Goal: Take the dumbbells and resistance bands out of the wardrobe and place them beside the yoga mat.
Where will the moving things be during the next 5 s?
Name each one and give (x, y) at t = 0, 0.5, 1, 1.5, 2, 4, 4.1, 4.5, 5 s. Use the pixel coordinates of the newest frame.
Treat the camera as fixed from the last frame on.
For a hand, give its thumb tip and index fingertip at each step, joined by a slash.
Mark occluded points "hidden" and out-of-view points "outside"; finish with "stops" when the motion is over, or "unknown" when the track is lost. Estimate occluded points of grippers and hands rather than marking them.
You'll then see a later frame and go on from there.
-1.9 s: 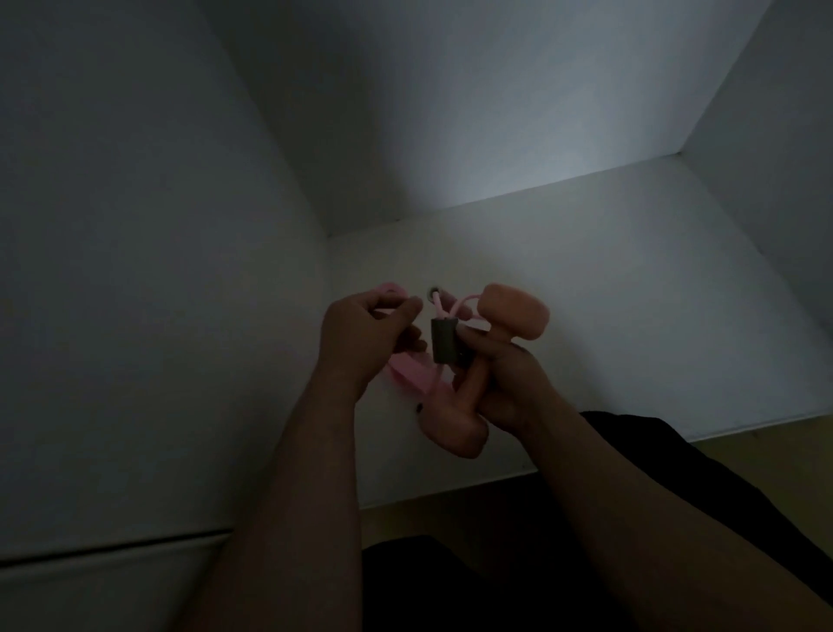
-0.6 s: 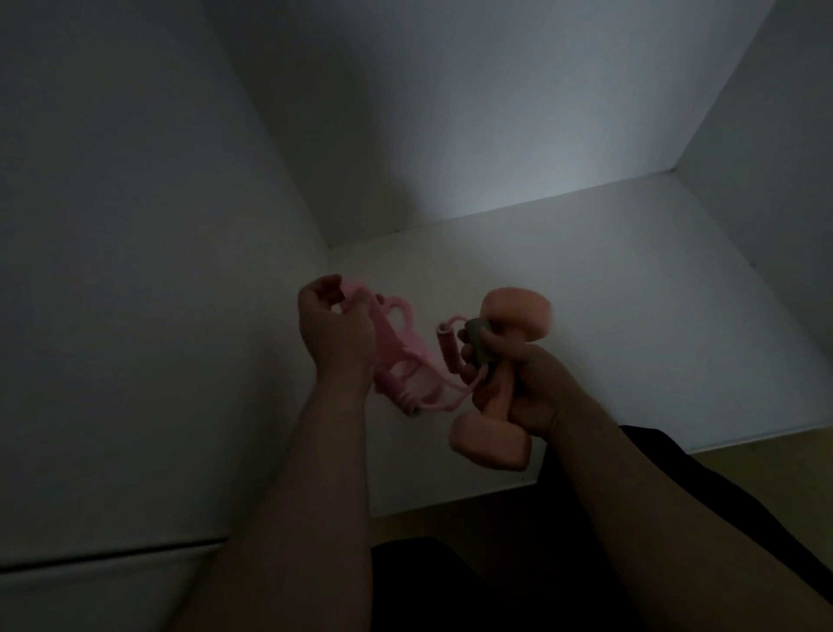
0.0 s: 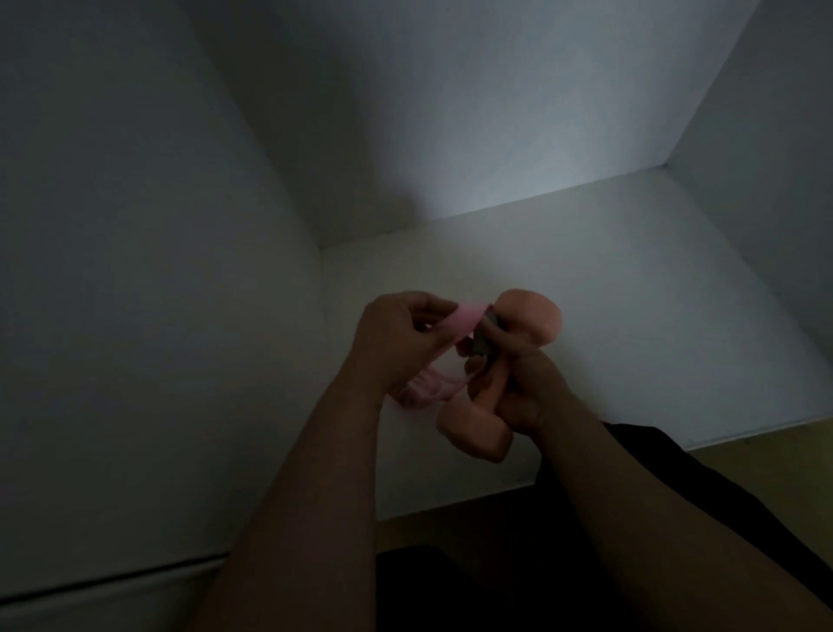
salmon-pink dumbbell: (500, 375) (502, 374) (523, 364) (551, 358) (538, 357) hidden hidden hidden hidden
pink figure-eight tube band with grey sleeve: (482, 341) (487, 341) (505, 331) (534, 322) (520, 325) hidden hidden hidden hidden
flat pink band with heart handles: (458, 322) (462, 334) (480, 324) (510, 316) (492, 326) hidden hidden hidden hidden
flat pink band with heart handles: (394, 345) (394, 362) (394, 375) (394, 326) (455, 324) hidden hidden hidden hidden
left hand: (457, 333)/(458, 308) (401, 338)/(408, 333) (429, 405)/(433, 391) (408, 336)/(398, 340) (463, 306)/(452, 276) unknown
right hand: (472, 325)/(465, 321) (470, 334)/(485, 336) (491, 325)/(499, 320) (519, 312)/(526, 306) (500, 320)/(508, 317) unknown

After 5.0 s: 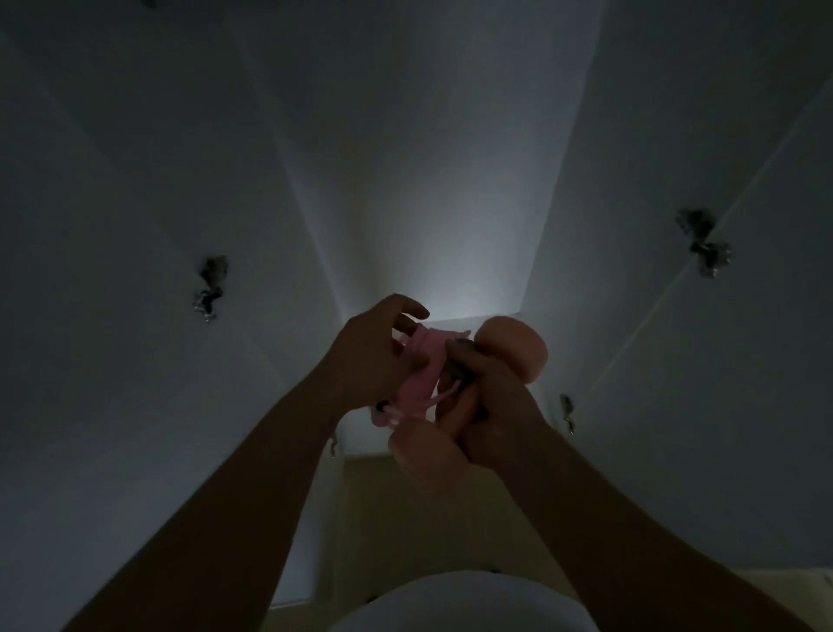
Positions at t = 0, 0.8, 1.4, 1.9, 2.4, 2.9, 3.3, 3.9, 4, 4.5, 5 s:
salmon-pink dumbbell: (469, 401) (351, 439) (379, 412) (492, 381) (602, 388) (621, 415) (587, 456) outside outside outside outside
pink figure-eight tube band with grey sleeve: (452, 378) (304, 448) (335, 416) (452, 375) (566, 371) (582, 383) (556, 413) (722, 587) outside outside outside
flat pink band with heart handles: (427, 365) (283, 417) (308, 391) (440, 347) (557, 337) (588, 346) (568, 376) (760, 557) outside outside outside
flat pink band with heart handles: (415, 371) (278, 429) (303, 404) (434, 356) (547, 344) (577, 351) (554, 377) (737, 547) (822, 595) outside outside
white wardrobe door with black knob: (104, 378) (104, 378) outside (59, 380) (319, 244) (298, 175) (280, 162) (350, 226) stops
white wardrobe door with black knob: (735, 378) (735, 378) (735, 378) (735, 378) (735, 378) (735, 378) (735, 378) (735, 378) (735, 378) outside outside
left hand: (431, 360)/(428, 313) (53, 454)/outside (60, 501)/outside (334, 421)/(256, 420) (494, 311)/(432, 236) (481, 276)/(443, 152) (454, 244)/(439, 139) (707, 405)/outside (794, 430)/outside outside outside
right hand: (444, 348)/(430, 349) (281, 399)/(302, 409) (311, 366)/(347, 371) (445, 323)/(463, 334) (566, 321)/(588, 334) (605, 335)/(629, 356) (597, 365)/(624, 409) (812, 567)/outside outside outside outside

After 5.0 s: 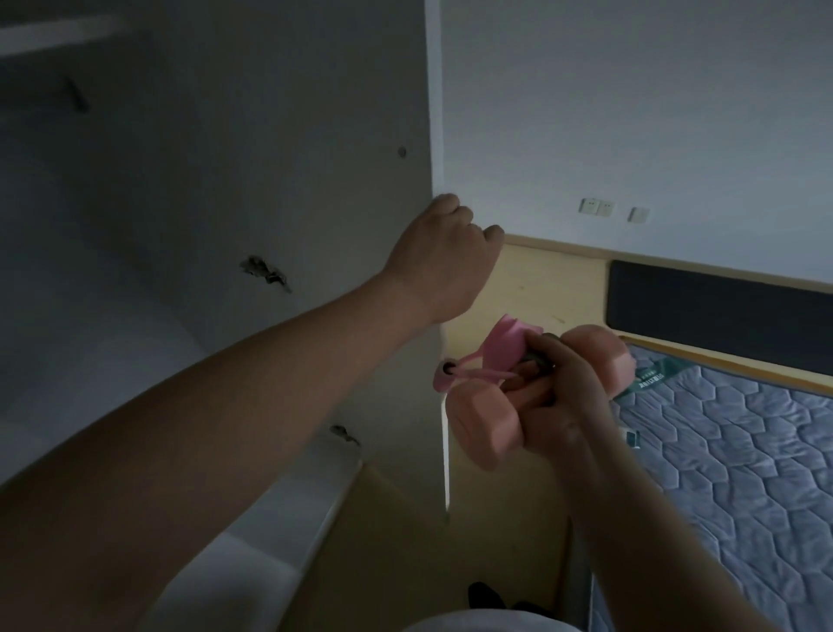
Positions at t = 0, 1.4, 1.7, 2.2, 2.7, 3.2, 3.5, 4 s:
salmon-pink dumbbell: (536, 394) (330, 439) (342, 406) (432, 345) (524, 269) (576, 184) (628, 162) (708, 128)
pink figure-eight tube band with grey sleeve: (510, 371) (301, 427) (311, 397) (406, 335) (508, 254) (572, 170) (628, 148) (712, 113)
flat pink band with heart handles: (506, 343) (283, 403) (297, 375) (395, 315) (492, 256) (521, 188) (581, 168) (680, 124)
flat pink band with heart handles: (498, 348) (276, 411) (290, 383) (391, 319) (488, 260) (516, 190) (576, 169) (674, 125)
white wardrobe door with black knob: (351, 222) (85, 319) (101, 299) (129, 258) (129, 258) hidden hidden hidden
left hand: (454, 258)/(465, 257) (69, 385)/(88, 313) (77, 385)/(84, 303) (356, 282)/(350, 309) (498, 235)/(488, 250) (526, 169)/(523, 180) (593, 152)/(587, 157) (705, 105)/(698, 120)
right hand: (519, 335)/(538, 348) (294, 381)/(319, 385) (305, 354)/(330, 361) (404, 302)/(432, 310) (498, 242)/(508, 242) (568, 164)/(572, 164) (628, 137)/(622, 147) (715, 102)/(705, 114)

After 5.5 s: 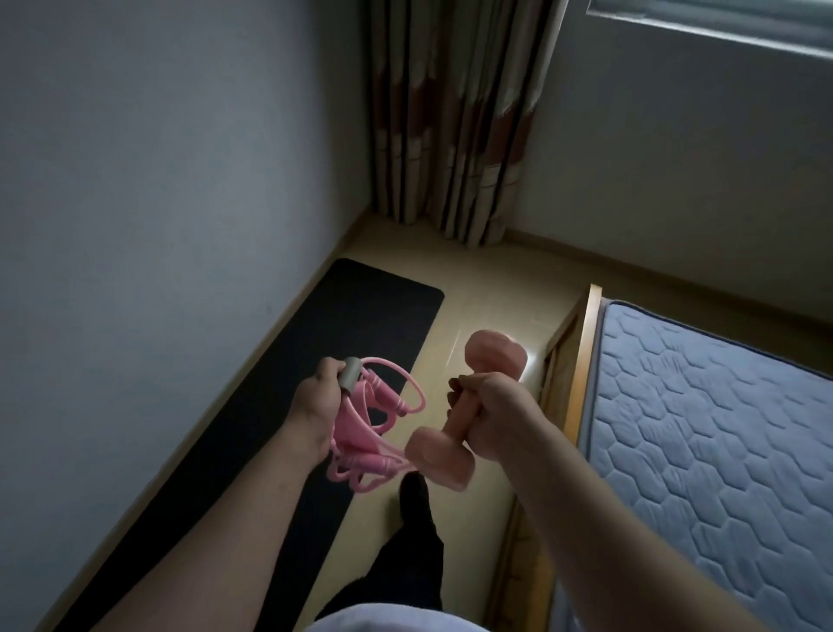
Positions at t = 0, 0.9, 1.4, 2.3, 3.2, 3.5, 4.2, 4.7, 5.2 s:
salmon-pink dumbbell: (466, 410) (457, 279) (450, 322) stops
pink figure-eight tube band with grey sleeve: (357, 388) (415, 309) (434, 345) (436, 338) (442, 323) (438, 336) (424, 352) (430, 371) (409, 412)
flat pink band with heart handles: (357, 430) (421, 299) (437, 340) (436, 345) (441, 337) (441, 349) (426, 369) (390, 364) (378, 363)
flat pink band with heart handles: (348, 437) (421, 301) (439, 343) hidden (440, 341) (440, 352) (425, 373) (386, 367) (371, 365)
left hand: (340, 360)/(367, 386) (410, 282)/(414, 292) (432, 328)/(434, 333) (436, 324)/(439, 335) (446, 312)/(443, 325) (448, 326)/(442, 333) (416, 356)/(420, 355) (396, 356)/(398, 354) (379, 357)/(374, 352)
right hand: (456, 386)/(453, 379) (452, 268)/(452, 275) (448, 321)/(447, 319) (444, 319)/(441, 321) (440, 312)/(439, 327) (432, 323)/(430, 334) (443, 309)/(436, 312) (433, 333)/(427, 335) (422, 367)/(417, 369)

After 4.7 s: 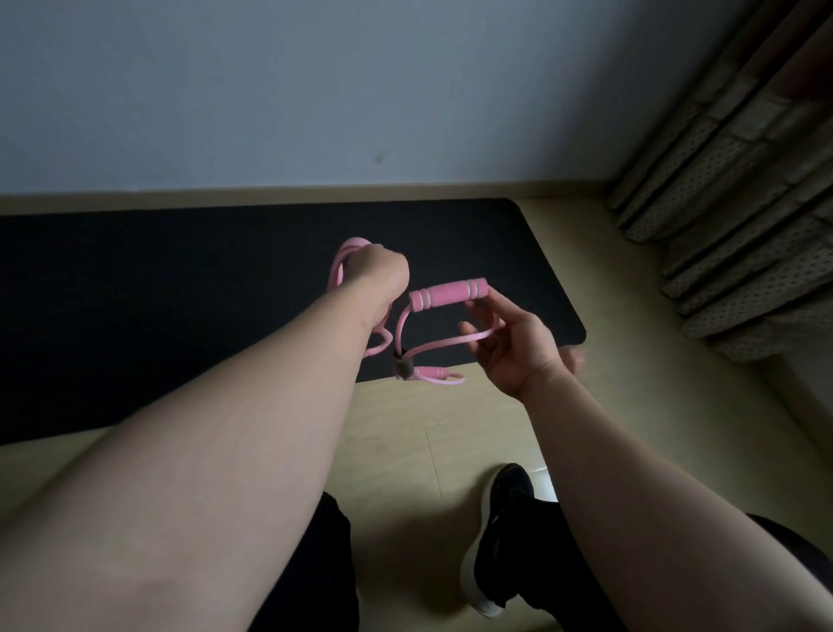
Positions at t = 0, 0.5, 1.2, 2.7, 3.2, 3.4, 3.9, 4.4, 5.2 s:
pink figure-eight tube band with grey sleeve: (414, 354) (351, 390) (443, 379) (435, 389) (435, 389) (435, 389) (435, 389) (435, 389) hidden
flat pink band with heart handles: (359, 263) (361, 260) (420, 280) (388, 285) (292, 296) (237, 297) (151, 341) (143, 388) outside
flat pink band with heart handles: (346, 258) (348, 249) (407, 271) (367, 293) (211, 342) (147, 347) (35, 398) outside outside
left hand: (382, 263)/(390, 266) (371, 251)/(376, 241) (423, 282)/(421, 264) (413, 255)/(390, 241) (262, 332)/(273, 288) (206, 336)/(208, 292) (99, 386)/(75, 347) (4, 398)/outside outside
right hand: (481, 295)/(469, 291) (431, 354)/(423, 351) (511, 374)/(510, 371) (449, 291)/(445, 276) (292, 319)/(295, 303) (267, 316)/(266, 319) (191, 368)/(183, 334) (133, 404)/(152, 391) (1, 437)/(28, 436)

